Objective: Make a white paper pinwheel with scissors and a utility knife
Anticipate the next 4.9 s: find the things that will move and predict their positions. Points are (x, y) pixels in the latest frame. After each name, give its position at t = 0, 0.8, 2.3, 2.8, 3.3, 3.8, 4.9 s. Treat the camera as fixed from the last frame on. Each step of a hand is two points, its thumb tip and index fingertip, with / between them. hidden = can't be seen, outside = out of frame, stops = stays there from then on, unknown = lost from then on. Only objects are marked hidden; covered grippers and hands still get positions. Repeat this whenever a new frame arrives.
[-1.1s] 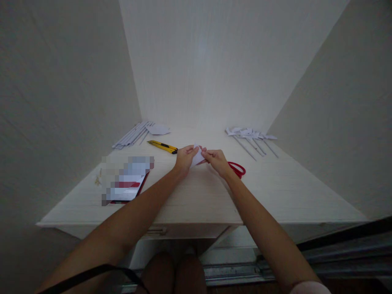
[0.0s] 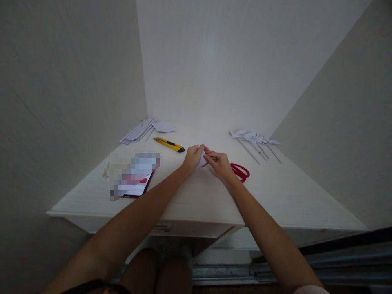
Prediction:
white paper square: (202, 159) (204, 160) (203, 156) (199, 154) (202, 157) (209, 158) (237, 149)
left hand: (204, 145)/(208, 151) (201, 140)/(211, 143) (199, 138)/(213, 142) (193, 136)/(206, 139) (194, 137)/(205, 135) (208, 149)/(209, 146) (209, 155)/(208, 161)
right hand: (204, 157)/(201, 160) (206, 153)/(203, 159) (199, 161)/(201, 162) (205, 158)/(203, 159) (209, 154)/(209, 157) (214, 152)/(213, 156) (239, 145)/(235, 148)

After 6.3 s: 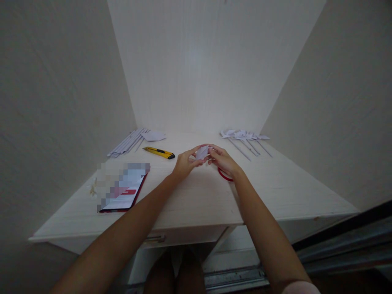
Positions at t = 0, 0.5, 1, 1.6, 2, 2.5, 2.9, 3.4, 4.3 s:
white paper square: (202, 153) (198, 152) (197, 150) (198, 152) (199, 150) (199, 153) (200, 149) (197, 147) (188, 142)
left hand: (205, 162)/(201, 145) (195, 152)/(189, 138) (197, 154)/(196, 146) (199, 154)/(196, 147) (202, 154)/(199, 151) (192, 153)/(191, 154) (190, 149)/(191, 149) (182, 144)/(183, 145) (189, 152)/(186, 142)
right hand: (209, 149)/(202, 148) (209, 152)/(204, 147) (208, 151)/(210, 141) (203, 157)/(200, 153) (202, 155)/(201, 159) (206, 156)/(204, 158) (213, 148)/(212, 150) (211, 148)/(211, 149) (222, 167)/(224, 166)

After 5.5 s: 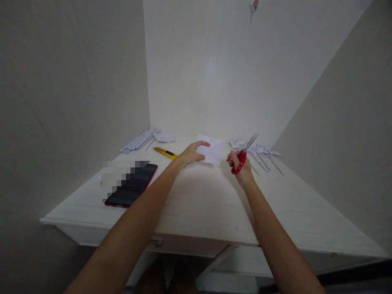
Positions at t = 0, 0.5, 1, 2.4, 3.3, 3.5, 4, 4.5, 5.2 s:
white paper square: (211, 150) (214, 166) (202, 155) (205, 149) (201, 141) stops
red-handled scissors: (242, 156) (144, 158) (205, 139) (223, 158) (212, 170) stops
left hand: (203, 159)/(209, 147) (212, 167)/(212, 160) (206, 166)/(211, 156) (200, 156)/(202, 140) (196, 148)/(196, 131) (196, 148)/(197, 131) stops
right hand: (233, 151)/(233, 157) (135, 167)/(146, 166) (197, 137)/(200, 140) (217, 151)/(218, 157) (214, 163)/(206, 176) (215, 162)/(205, 176) (215, 161)/(206, 177) (218, 160)/(206, 177) (218, 160)/(206, 177)

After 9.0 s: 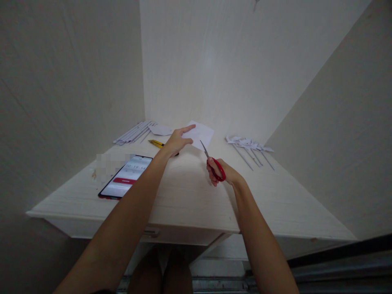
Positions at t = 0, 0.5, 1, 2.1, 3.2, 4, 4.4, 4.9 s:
white paper square: (199, 136) (198, 135) hidden (209, 141) (205, 138) (206, 131) (199, 124) (205, 126)
red-handled scissors: (210, 161) (211, 161) (231, 148) (225, 152) (217, 154) (226, 152) (208, 162) (208, 161)
right hand: (207, 157)/(209, 172) (210, 157)/(208, 173) (224, 145)/(221, 151) (215, 152)/(218, 154) (210, 149)/(210, 155) (226, 143)/(214, 151) (209, 152)/(198, 167) (212, 151)/(197, 166)

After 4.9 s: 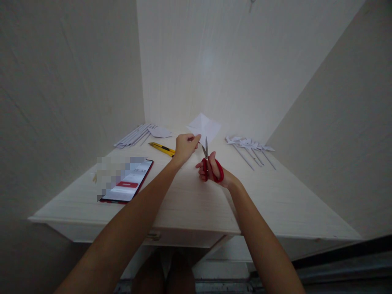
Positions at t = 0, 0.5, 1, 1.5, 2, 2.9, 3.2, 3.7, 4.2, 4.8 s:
right hand: (212, 152)/(197, 167) (215, 149)/(197, 166) (216, 149)/(198, 165) (216, 149)/(199, 166) (213, 150)/(203, 166) (211, 151)/(205, 167) (210, 152)/(207, 167) (207, 153)/(208, 167) stops

